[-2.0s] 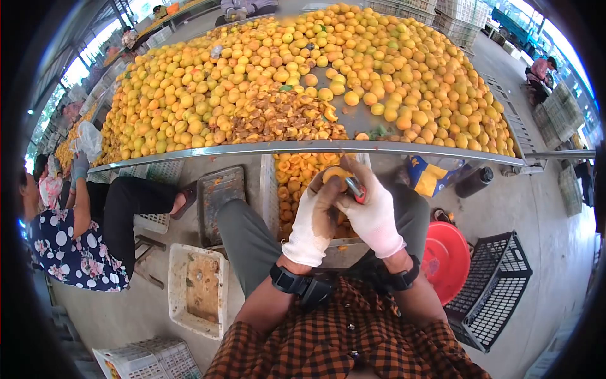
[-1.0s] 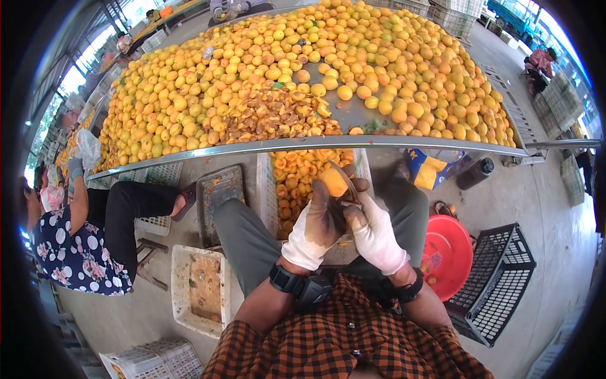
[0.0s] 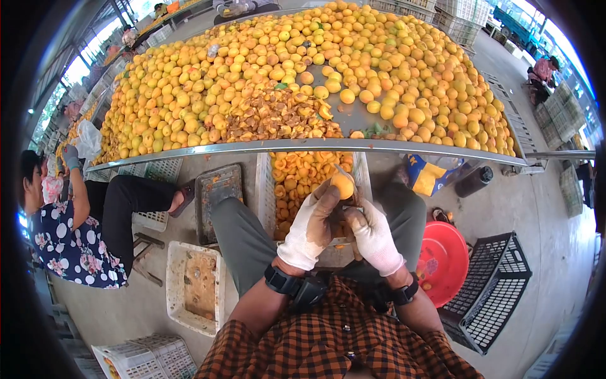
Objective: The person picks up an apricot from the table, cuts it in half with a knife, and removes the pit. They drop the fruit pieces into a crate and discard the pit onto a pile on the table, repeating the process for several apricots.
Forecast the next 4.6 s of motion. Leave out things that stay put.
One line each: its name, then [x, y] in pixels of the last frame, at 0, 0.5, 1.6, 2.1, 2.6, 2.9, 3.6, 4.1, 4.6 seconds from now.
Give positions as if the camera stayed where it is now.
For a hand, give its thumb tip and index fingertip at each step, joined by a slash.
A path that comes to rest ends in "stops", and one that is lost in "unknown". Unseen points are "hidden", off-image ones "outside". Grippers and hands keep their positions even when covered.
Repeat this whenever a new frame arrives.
curved knife with red handle: [350, 185] [352, 191] [407, 154] [371, 151] [386, 162] [381, 143] [388, 158] [387, 155] [384, 165]
orange apricot: [342, 186] [344, 195] [345, 206] [339, 207] [345, 188] [308, 167] [332, 181] [342, 187] [341, 183]
left hand: [331, 190]/[347, 181] [334, 197]/[351, 183] [331, 187]/[350, 198] [327, 189]/[344, 197] [337, 180]/[341, 173] [303, 161]/[315, 161] [321, 170]/[331, 170] [330, 173]/[345, 177] [330, 170]/[341, 177]
right hand: [348, 216]/[345, 207] [357, 219]/[347, 224] [399, 144]/[387, 137] [374, 144]/[351, 144] [369, 145]/[356, 143] [358, 136]/[354, 137] [362, 141]/[359, 136] [370, 141]/[365, 138] [386, 141]/[378, 142]

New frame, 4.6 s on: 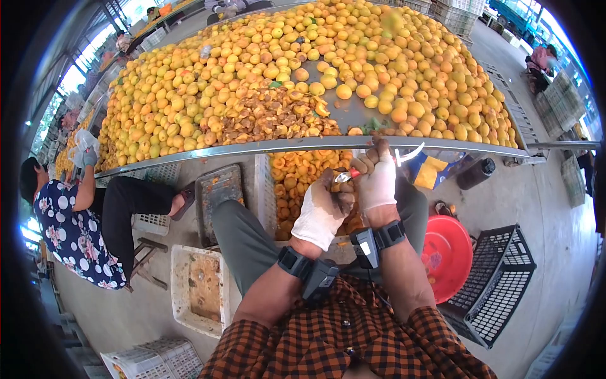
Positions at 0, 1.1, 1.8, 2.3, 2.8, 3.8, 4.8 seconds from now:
curved knife with red handle: [383, 162] [366, 180] [419, 181] [412, 174] [368, 189] [367, 178] [372, 181]
orange apricot: hidden hidden [405, 112] [391, 162] [338, 175] [351, 175] [359, 177]
left hand: [328, 169]/[339, 176] [304, 139]/[291, 118] [402, 116]/[407, 105] [385, 167]/[391, 149] [314, 171]/[348, 158] [330, 173]/[362, 165] [334, 176]/[366, 166]
right hand: [385, 137]/[377, 139] [355, 186]/[357, 180] [403, 178]/[398, 173] [383, 186]/[389, 145] [369, 205]/[370, 181] [359, 202]/[365, 183] [369, 207]/[371, 189]

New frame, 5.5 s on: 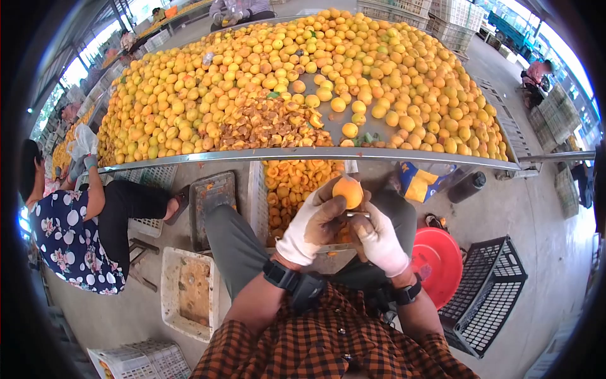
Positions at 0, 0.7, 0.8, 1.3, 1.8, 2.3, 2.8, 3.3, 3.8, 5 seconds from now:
curved knife with red handle: [356, 210] [365, 215] [363, 221] [437, 157] [394, 153] [386, 145] [373, 153] [368, 143] [379, 155] [383, 181]
orange apricot: [347, 192] [345, 199] [343, 206] [351, 206] [345, 211] [335, 199] [308, 174] [317, 188] [325, 197] hidden
left hand: [335, 195]/[353, 177] [348, 208]/[353, 192] [346, 219]/[351, 200] [339, 189]/[358, 199] [335, 195]/[350, 196] [330, 183]/[341, 179] [296, 164]/[311, 164] [305, 177]/[319, 179] [315, 185]/[323, 197] [352, 126]/[341, 120]
right hand: [355, 219]/[351, 212] [360, 226]/[358, 219] [359, 234]/[358, 229] [428, 152]/[400, 147] [396, 148]/[371, 148] [377, 137]/[354, 144] [359, 146]/[340, 155] [346, 136]/[342, 135] [358, 144]/[351, 151] [368, 184]/[367, 178]

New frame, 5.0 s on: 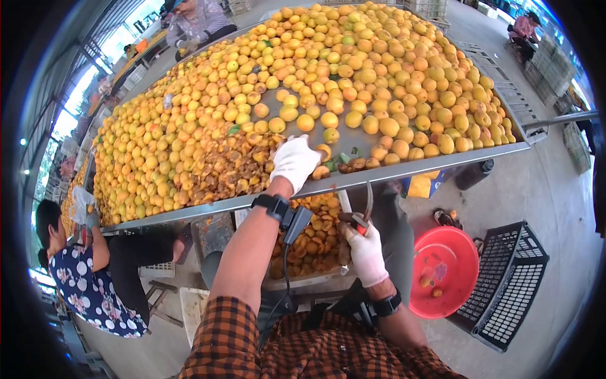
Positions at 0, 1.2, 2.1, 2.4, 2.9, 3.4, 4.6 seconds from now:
curved knife with red handle: [363, 218] [301, 274] [300, 251] [311, 271] [322, 277] [328, 277] [347, 230]
yellow apricot: [323, 152] [269, 269] [284, 263] [287, 276] [284, 287] [290, 284] [303, 272]
left hand: [319, 153]/[307, 146] [268, 265]/[285, 246] [271, 262]/[298, 244] [296, 283]/[302, 249] [290, 287]/[300, 265] [297, 285]/[307, 257] [292, 247]/[316, 250]
right hand: [343, 226]/[343, 217] [279, 282]/[293, 240] [305, 280]/[309, 252] [308, 286]/[308, 274] [316, 289]/[314, 282] [322, 286]/[321, 280] [333, 230]/[319, 218]

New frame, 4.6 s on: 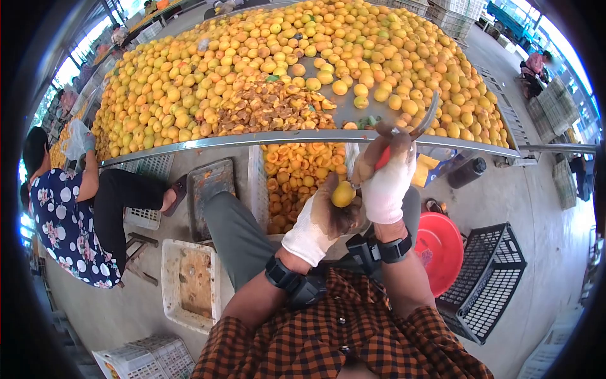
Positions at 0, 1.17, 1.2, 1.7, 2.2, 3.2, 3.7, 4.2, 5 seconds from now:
curved knife with red handle: [407, 137] [360, 142] [362, 138] [370, 130] [370, 148] [366, 164] [342, 171] [380, 176] [379, 167]
yellow apricot: [343, 194] [322, 175] [322, 177] [309, 176] [333, 189] [339, 170] [320, 179] hidden hidden
greenish-yellow apricot: [361, 102] [361, 102] [361, 102] [361, 102] [361, 102] [361, 102] [361, 102] [367, 99] [359, 154]
left hand: [330, 173]/[352, 180] [316, 157]/[324, 160] [313, 155]/[323, 161] [296, 165]/[312, 167] [317, 174]/[332, 182] [338, 181]/[344, 177] [281, 123]/[274, 113] [368, 94]/[353, 98] [352, 161]/[356, 143]
right hand: [400, 133]/[383, 129] [335, 133]/[332, 136] [336, 132]/[333, 136] [345, 119]/[340, 122] [363, 135]/[350, 136] [342, 173]/[343, 169] [328, 180]/[331, 174] [365, 176]/[361, 175] [351, 176]/[365, 141]

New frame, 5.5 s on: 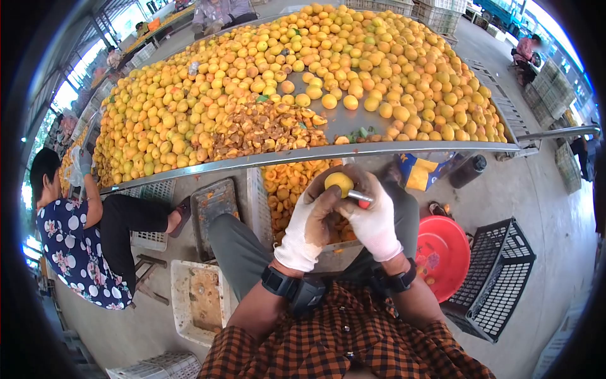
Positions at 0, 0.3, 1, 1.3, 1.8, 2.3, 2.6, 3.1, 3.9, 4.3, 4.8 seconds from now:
curved knife with red handle: [361, 197] [360, 186] [349, 200] [338, 182] [344, 180] [348, 197] [362, 215] [403, 143] [375, 159] [377, 161] [370, 158]
greenish-yellow apricot: [338, 185] [319, 181] [335, 194] [337, 192] [343, 192] [344, 206] [342, 214] [338, 209] [314, 219] [322, 223] [326, 205]
left hand: [332, 188]/[339, 171] [299, 177]/[328, 167] [325, 197]/[344, 180] [326, 192]/[344, 178] [339, 196]/[351, 180] [337, 203]/[346, 193] [342, 218]/[346, 201] [328, 186]/[347, 197] [320, 196]/[334, 199] [333, 200]/[343, 197] [329, 191]/[337, 188]
right hand: [337, 203]/[349, 168] [359, 199]/[363, 174] [346, 218]/[348, 202] [345, 214]/[343, 206] [351, 216]/[346, 212] [356, 225]/[351, 216] [364, 227]/[363, 225] [395, 142]/[376, 134] [378, 152]/[359, 146] [367, 145]/[350, 142] [351, 147]/[337, 149]

